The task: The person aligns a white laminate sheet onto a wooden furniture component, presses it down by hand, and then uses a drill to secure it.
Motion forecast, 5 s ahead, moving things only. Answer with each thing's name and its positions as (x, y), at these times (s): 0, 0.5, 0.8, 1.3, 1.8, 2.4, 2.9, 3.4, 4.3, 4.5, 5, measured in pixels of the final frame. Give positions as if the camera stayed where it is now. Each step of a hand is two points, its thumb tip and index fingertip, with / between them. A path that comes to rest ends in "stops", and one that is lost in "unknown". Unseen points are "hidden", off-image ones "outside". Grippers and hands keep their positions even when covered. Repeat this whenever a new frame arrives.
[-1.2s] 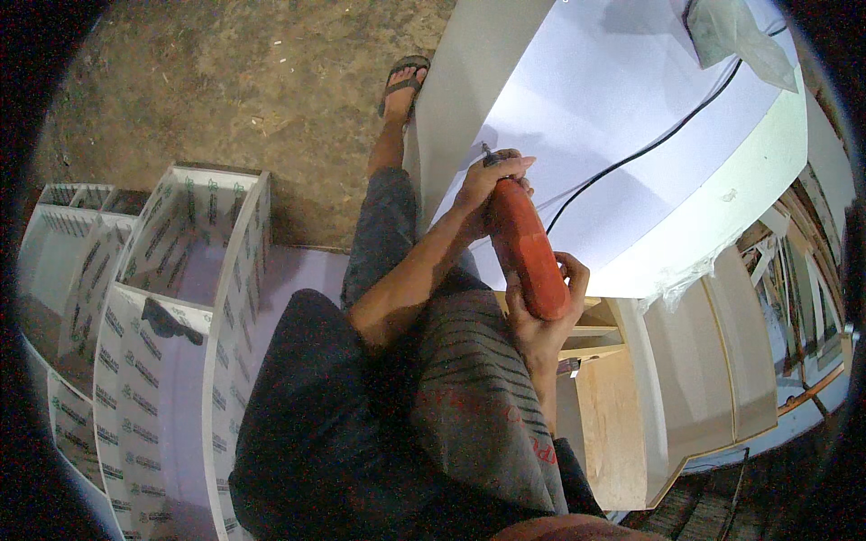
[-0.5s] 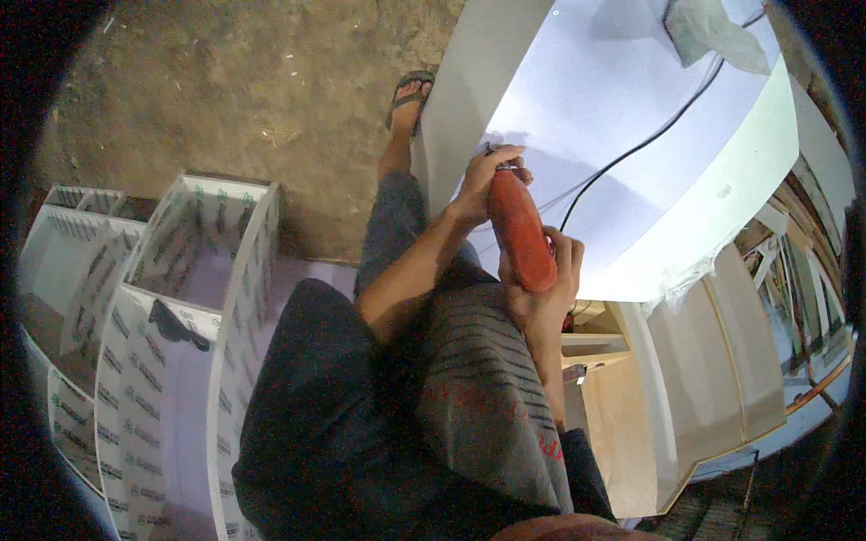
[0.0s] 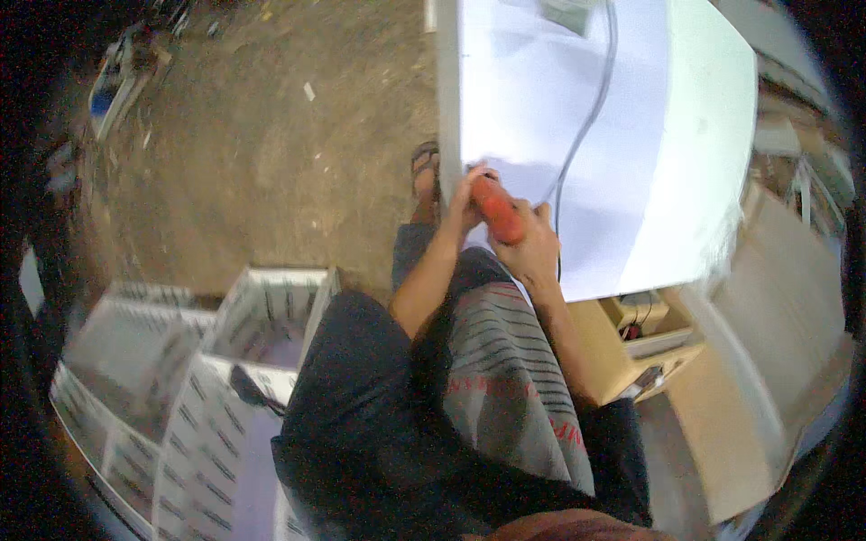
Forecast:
orange corded electric drill: (497, 208) (573, 253) (607, 282) (570, 304) (574, 333) (651, 454) (637, 484) (653, 429) (622, 397) (623, 397) (615, 316)
left hand: (481, 162)/(492, 172) (506, 90)/(499, 93) outside outside outside (501, 37)/(493, 33) (473, 238)/(475, 221) (643, 341)/(650, 329) (610, 390)/(621, 373) (614, 394)/(627, 373) (483, 162)/(486, 157)
right hand: (495, 233)/(512, 208) (568, 287)/(594, 273) (602, 303)/(612, 297) (568, 330)/(575, 325) (573, 352)/(573, 343) (640, 473)/(650, 460) (632, 521)/(650, 513) (635, 457)/(658, 433) (616, 415)/(636, 390) (618, 415)/(638, 391) (610, 339)/(628, 323)

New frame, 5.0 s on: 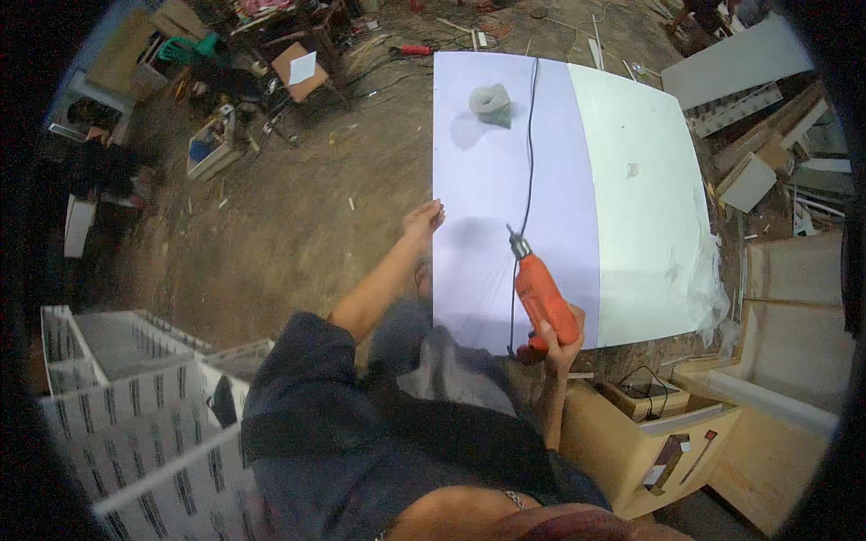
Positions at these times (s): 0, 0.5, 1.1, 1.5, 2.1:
orange corded electric drill: (543, 298) (517, 290) (508, 277) (508, 287) (511, 279)
left hand: (437, 203)/(440, 203) (496, 108)/(497, 105) (495, 120)/(494, 122) (498, 119)/(495, 120) (487, 115)/(487, 113)
right hand: (545, 324)/(562, 308) (518, 303)/(535, 307) (503, 289)/(523, 294) (501, 301)/(521, 308) (506, 295)/(526, 298)

